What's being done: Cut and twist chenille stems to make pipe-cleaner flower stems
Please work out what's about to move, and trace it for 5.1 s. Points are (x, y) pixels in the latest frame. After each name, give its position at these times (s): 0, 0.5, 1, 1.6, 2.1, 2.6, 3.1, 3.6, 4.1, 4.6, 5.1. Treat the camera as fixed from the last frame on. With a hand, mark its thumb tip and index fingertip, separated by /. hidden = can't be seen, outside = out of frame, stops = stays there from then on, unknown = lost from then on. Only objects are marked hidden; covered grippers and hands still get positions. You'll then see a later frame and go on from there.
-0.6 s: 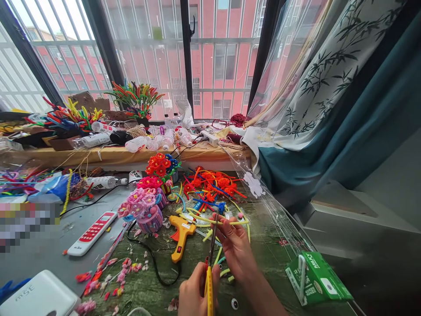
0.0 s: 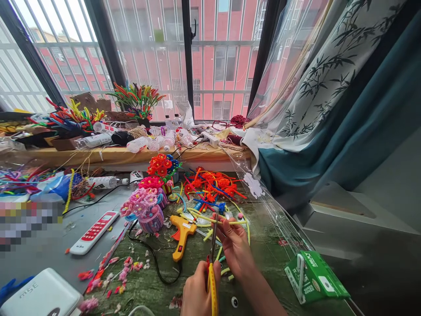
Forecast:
yellow-handled scissors: (211, 264) (212, 265) (214, 266) (213, 266) (207, 264) (166, 262) (164, 260) (200, 205) (187, 206) stops
long yellow-green pipe cleaner: (244, 216) (244, 216) (244, 216) (244, 216) (244, 216) (244, 216) (244, 216) (244, 216) (237, 210) (239, 215) (242, 200)
short yellow-green pipe cleaner piece: (232, 277) (232, 277) (232, 277) (232, 277) (232, 277) (232, 277) (232, 277) (232, 277) (232, 277) (241, 281) (252, 295)
left hand: (215, 263)/(212, 284) (215, 265)/(213, 283) (219, 265)/(221, 284) (220, 263)/(217, 289) (214, 258)/(214, 285) (174, 255)/(181, 276) (174, 256)/(175, 278) (204, 205)/(194, 221) (191, 206)/(189, 220) stops
right hand: (225, 221)/(227, 227) (227, 221)/(227, 225) (227, 219)/(224, 222) (226, 220)/(225, 223) (232, 215)/(230, 221) (216, 233)/(217, 236) (211, 243)/(211, 248) (212, 231)/(218, 235) (228, 222)/(227, 222) (248, 226)/(248, 231) (252, 208)/(250, 207)

